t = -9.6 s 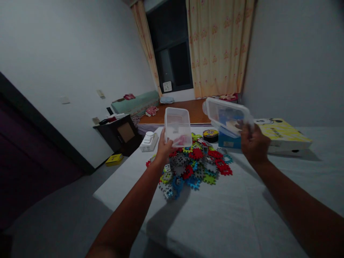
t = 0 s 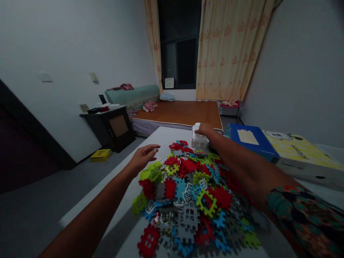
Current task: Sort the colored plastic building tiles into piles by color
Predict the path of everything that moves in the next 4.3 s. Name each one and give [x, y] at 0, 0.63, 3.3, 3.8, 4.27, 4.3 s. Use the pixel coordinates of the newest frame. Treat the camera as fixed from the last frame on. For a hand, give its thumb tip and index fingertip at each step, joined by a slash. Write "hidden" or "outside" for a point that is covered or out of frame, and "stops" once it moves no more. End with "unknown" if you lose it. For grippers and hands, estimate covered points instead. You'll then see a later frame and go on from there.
clear plastic tub: [333, 154] [333, 154] [326, 158] [338, 161] stops
pile of colored building tiles: [191, 201] [191, 201] [210, 193] [194, 189] [186, 182] [186, 181]
left hand: [161, 150]/[161, 148] [157, 165]/[159, 162] [204, 206]/[207, 195] outside [209, 239]/[213, 216] [207, 235]/[213, 213]

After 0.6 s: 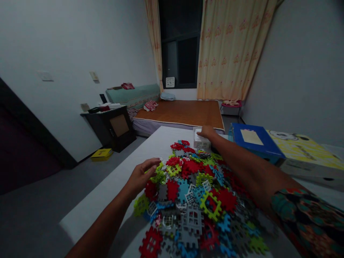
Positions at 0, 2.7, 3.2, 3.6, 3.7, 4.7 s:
clear plastic tub: [334, 153] [333, 159] outside stops
pile of colored building tiles: [193, 201] [213, 195] [196, 190] [188, 182] [188, 182] [198, 187]
left hand: [159, 166]/[161, 162] [209, 211]/[213, 198] outside [213, 244]/[218, 219] [212, 239]/[217, 216] [177, 162]/[179, 160]
right hand: [197, 133]/[203, 131] outside [307, 199]/[286, 180] [231, 220]/[226, 182] [230, 216]/[225, 181] [230, 172]/[221, 163]

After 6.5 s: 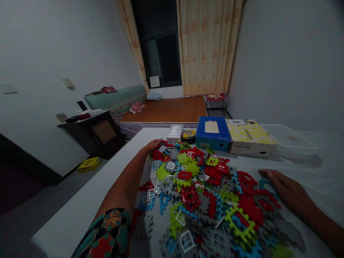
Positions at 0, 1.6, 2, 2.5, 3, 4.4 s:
pile of colored building tiles: [207, 199] [219, 192] [227, 203] [223, 204] [218, 204] [216, 201]
left hand: [165, 138]/[166, 143] [167, 184]/[169, 178] [163, 161]/[161, 155] [168, 149]/[174, 149] [195, 144]/[193, 151] [209, 176]/[211, 171]
right hand: [268, 175]/[260, 174] [266, 180]/[258, 176] [266, 180]/[259, 178] [264, 180]/[258, 178] [265, 180]/[257, 177] [258, 166]/[248, 159]

